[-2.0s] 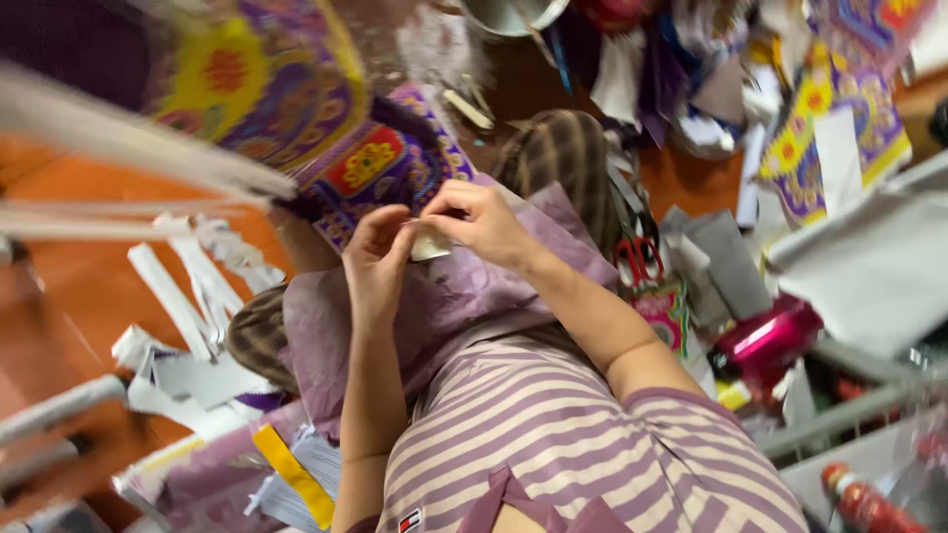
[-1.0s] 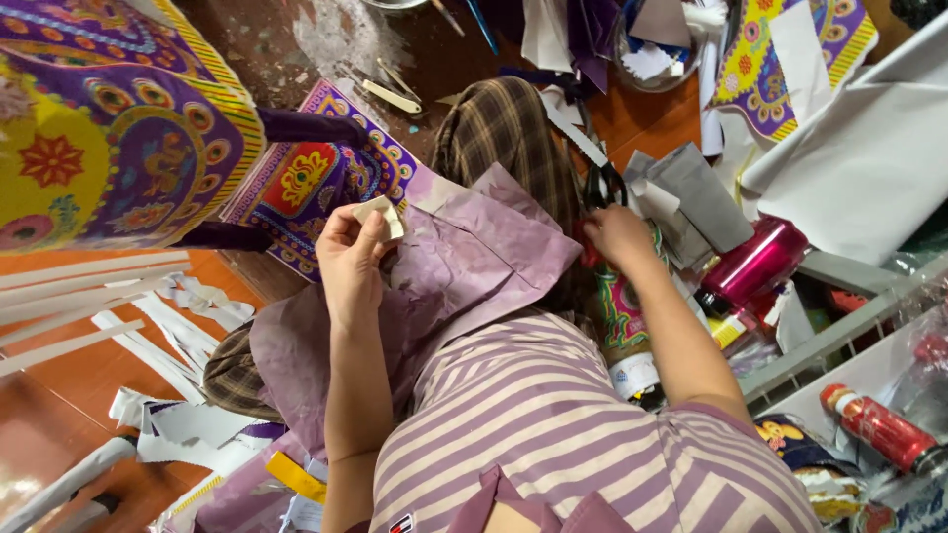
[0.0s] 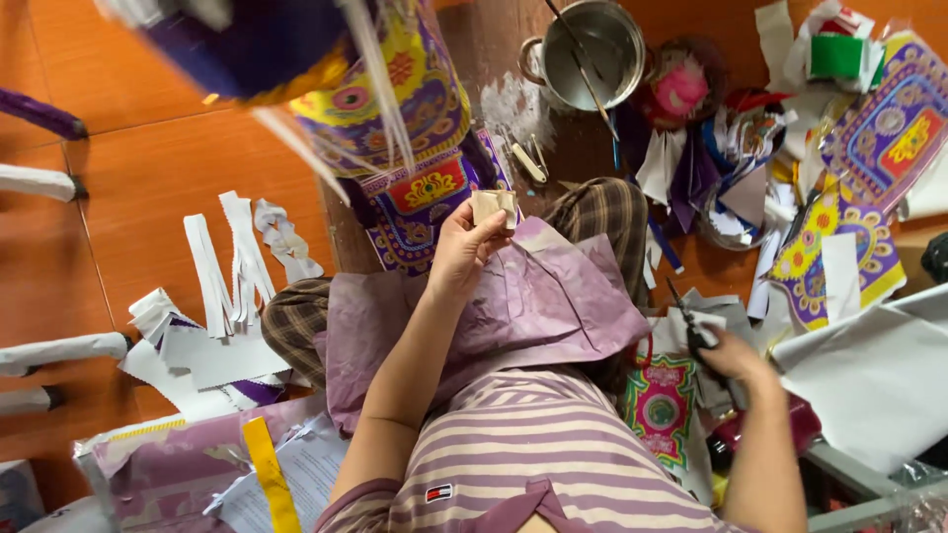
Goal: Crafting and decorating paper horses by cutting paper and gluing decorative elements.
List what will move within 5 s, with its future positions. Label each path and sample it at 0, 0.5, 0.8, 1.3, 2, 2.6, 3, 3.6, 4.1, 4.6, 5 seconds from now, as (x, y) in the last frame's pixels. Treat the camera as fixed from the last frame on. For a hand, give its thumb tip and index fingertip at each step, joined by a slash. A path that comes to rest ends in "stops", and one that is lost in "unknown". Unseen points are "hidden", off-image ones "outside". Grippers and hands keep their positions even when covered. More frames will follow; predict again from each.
small beige-backed gold paper piece: (495, 209) (453, 220) (414, 243) (352, 307) (247, 333) (367, 331) (387, 341) (380, 313) (309, 340) (297, 350) (291, 352)
black-handled pinking shears: (699, 338) (723, 301) (502, 302) (426, 317) (327, 329) (383, 296) (389, 284) (413, 248) (405, 338) (385, 342) (383, 326)
left hand: (503, 213)/(496, 207) (462, 229)/(457, 219) (429, 246)/(420, 237) (367, 301)/(362, 304) (260, 324)/(251, 323) (387, 345)/(378, 340) (373, 341)/(378, 338) (395, 316)/(380, 301) (314, 331)/(310, 327) (302, 339)/(302, 339) (297, 337)/(296, 338)
right hand: (691, 360)/(697, 330) (694, 321)/(744, 290) (486, 356)/(490, 276) (415, 370)/(408, 301) (328, 384)/(316, 327) (373, 335)/(364, 279) (383, 332)/(370, 277) (384, 305)/(396, 244) (420, 392)/(384, 323) (397, 399)/(367, 323) (399, 371)/(369, 317)

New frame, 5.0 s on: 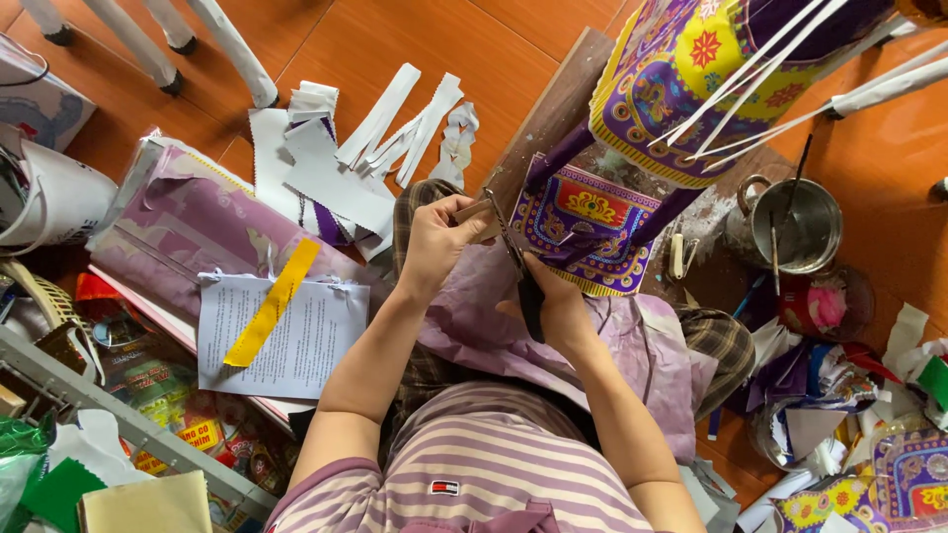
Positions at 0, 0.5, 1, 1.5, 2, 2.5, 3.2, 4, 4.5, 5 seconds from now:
small beige-backed gold paper piece: (478, 218) (531, 241) (490, 188) (486, 193) (478, 182) (465, 181) (446, 159) (492, 196) (476, 188) (566, 268)
black-handled pinking shears: (518, 268) (580, 243) (538, 247) (527, 241) (503, 258) (493, 242) (479, 207) (511, 238) (495, 223) (601, 261)
left hand: (499, 213)/(490, 212) (533, 227)/(528, 229) (502, 180)/(494, 179) (495, 182)/(487, 181) (486, 173)/(480, 176) (479, 168)/(472, 174) (456, 143)/(450, 152) (506, 183)/(497, 183) (486, 176)/(477, 179) (563, 269)/(553, 265)
right hand: (496, 309)/(519, 252) (532, 272)/(571, 229) (507, 284)/(531, 244) (499, 279)/(516, 231) (475, 297)/(492, 240) (466, 285)/(488, 233) (455, 249)/(470, 206) (477, 276)/(508, 217) (462, 267)/(488, 218) (558, 291)/(597, 252)

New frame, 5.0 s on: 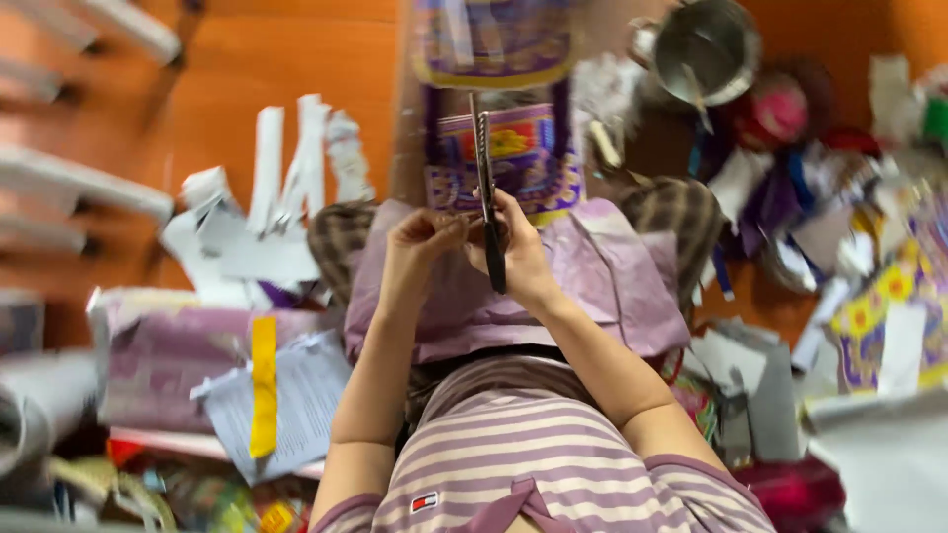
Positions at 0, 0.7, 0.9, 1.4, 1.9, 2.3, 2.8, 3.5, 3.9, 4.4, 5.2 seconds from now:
small beige-backed gold paper piece: (462, 225) (606, 130) (617, 129) (616, 131) (614, 139) (621, 140) (623, 125) (621, 142) (626, 144) (628, 145) (612, 192)
black-handled pinking shears: (487, 200) (616, 212) (608, 211) (603, 199) (601, 194) (608, 189) (604, 193) (605, 190) (612, 186) (620, 180) (645, 176)
left hand: (463, 227)/(452, 228) (609, 136)/(601, 132) (622, 131)/(614, 126) (623, 127)/(610, 127) (621, 137)/(607, 137) (627, 134)/(619, 135) (627, 114)/(618, 114) (622, 138)/(614, 135) (633, 140)/(623, 140) (635, 141)/(623, 143) (602, 198)/(614, 186)
right hand: (468, 251)/(478, 193) (592, 242)/(599, 204) (578, 233)/(594, 194) (571, 219)/(593, 191) (567, 208)/(587, 191) (583, 194)/(595, 186) (584, 200)/(593, 191) (579, 200)/(591, 192) (585, 194)/(597, 182) (603, 182)/(601, 175) (601, 208)/(642, 161)

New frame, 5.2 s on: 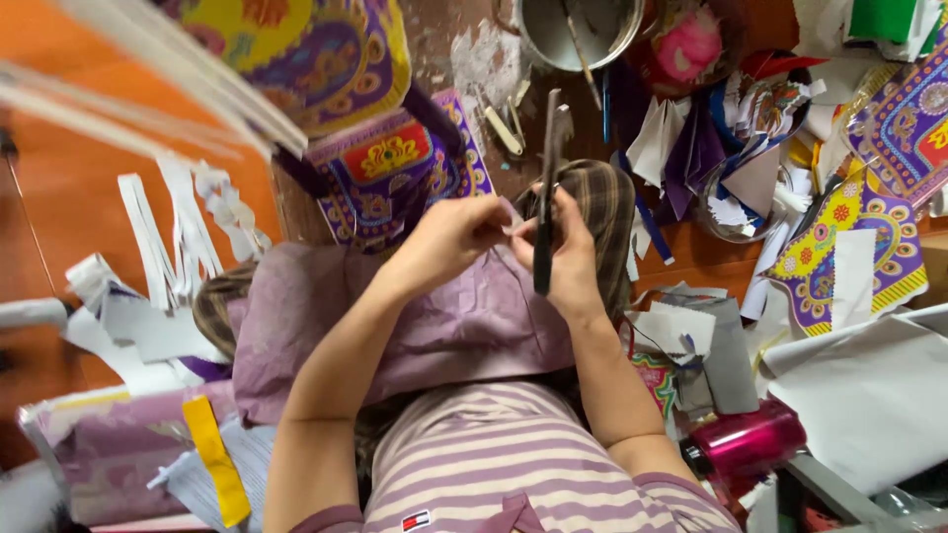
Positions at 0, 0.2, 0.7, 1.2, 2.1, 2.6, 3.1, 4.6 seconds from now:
small beige-backed gold paper piece: (512, 227) (520, 233) (523, 209) (531, 201) (538, 212) (583, 218) (640, 239) hidden
black-handled pinking shears: (547, 195) (592, 188) (562, 243) (547, 275) (548, 267) (580, 269) (621, 279) (645, 277)
left hand: (500, 241)/(509, 227) (487, 217)/(488, 195) (523, 220)/(519, 208) (532, 217)/(526, 207) (540, 222)/(535, 213) (581, 228)/(579, 226) (634, 248)/(632, 246) (523, 139)/(517, 124)
right hand: (507, 240)/(540, 180) (528, 243)/(573, 188) (521, 301)/(549, 236) (511, 333)/(539, 254) (510, 319)/(539, 259) (538, 323)/(575, 250) (576, 321)/(619, 267) (651, 274)/(676, 258)

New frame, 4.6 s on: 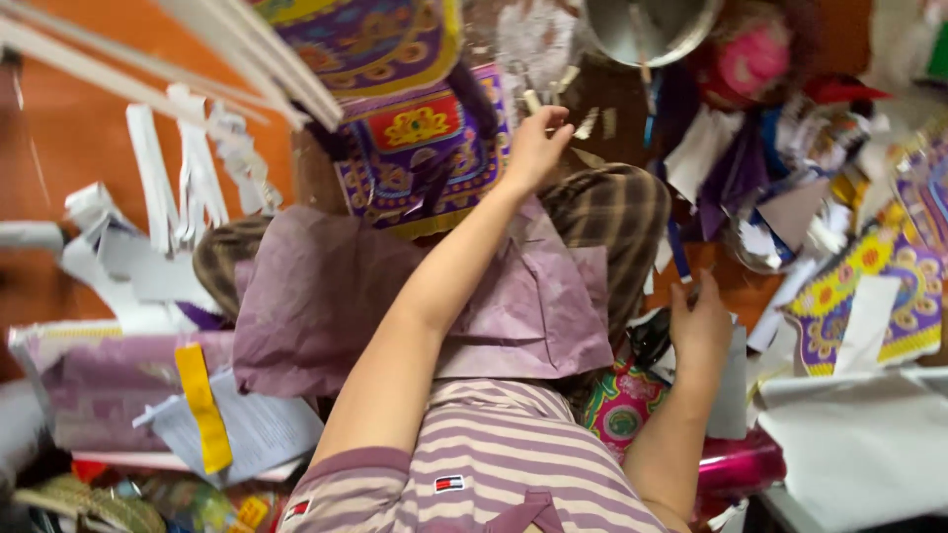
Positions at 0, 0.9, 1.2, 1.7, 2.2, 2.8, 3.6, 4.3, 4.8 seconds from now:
small folded purple paper piece: hidden (408, 165) (415, 177) (416, 167) (365, 145) (358, 168) (393, 240) (433, 235) (459, 232)
left hand: (570, 128)/(567, 112) (405, 154)/(386, 152) (406, 165)/(399, 165) (417, 181)/(409, 169) (371, 157)/(364, 158) (339, 175)/(333, 167) (392, 240)/(409, 224) (419, 236)/(434, 230) (448, 229)/(460, 221)
right hand: (674, 288)/(701, 277) (538, 1)/outside (533, 21)/outside (548, 40)/(566, 2) (541, 8)/outside (544, 48)/(572, 4) (412, 249)/(398, 243) (458, 234)/(458, 235) (602, 86)/(589, 71)

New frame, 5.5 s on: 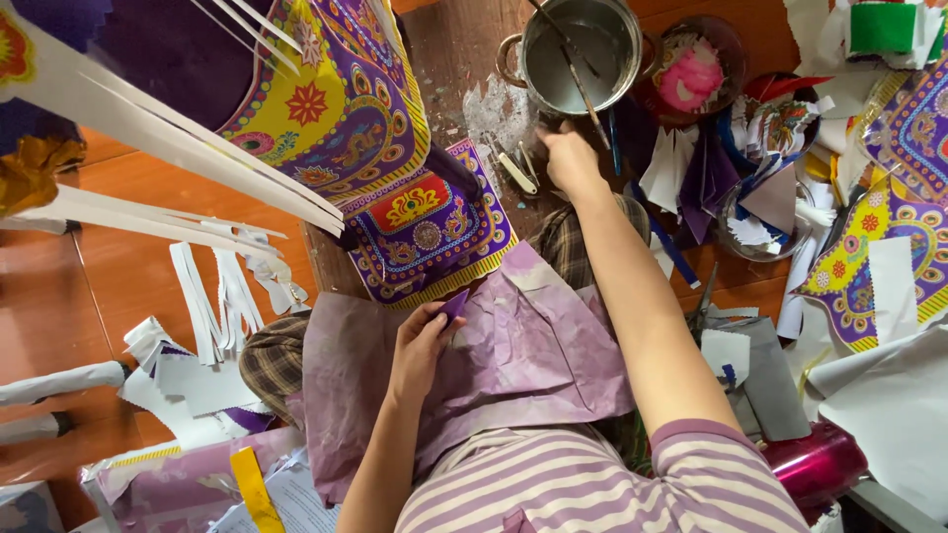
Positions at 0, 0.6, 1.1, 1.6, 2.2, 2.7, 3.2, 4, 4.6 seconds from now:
small beige-backed gold paper piece: hidden hidden (550, 162) (485, 254) (475, 257) (468, 260) (465, 263) (453, 262) hidden
small folded purple paper piece: (455, 305) (442, 298) (427, 295) (454, 258) (470, 254) (467, 257) (460, 267) (455, 259) (455, 259)
small folded purple paper piece: (373, 259) (373, 259) (373, 259) (373, 259) (373, 259) (373, 259) (373, 259) (417, 250) (422, 265)
left hand: (444, 317)/(449, 310) (434, 316)/(438, 310) (412, 313)/(427, 307) (459, 289)/(449, 264) (470, 276)/(471, 267) (463, 280)/(466, 275) (458, 282)/(464, 279) (411, 260)/(406, 255) (423, 259)/(408, 256)
right hand: (553, 157)/(539, 141) (547, 165)/(554, 143) (549, 164)/(541, 157) (480, 262)/(487, 255) (467, 263)/(468, 251) (470, 257)/(473, 257) (466, 256)/(467, 256) (514, 201)/(520, 179) (518, 107)/(532, 81)

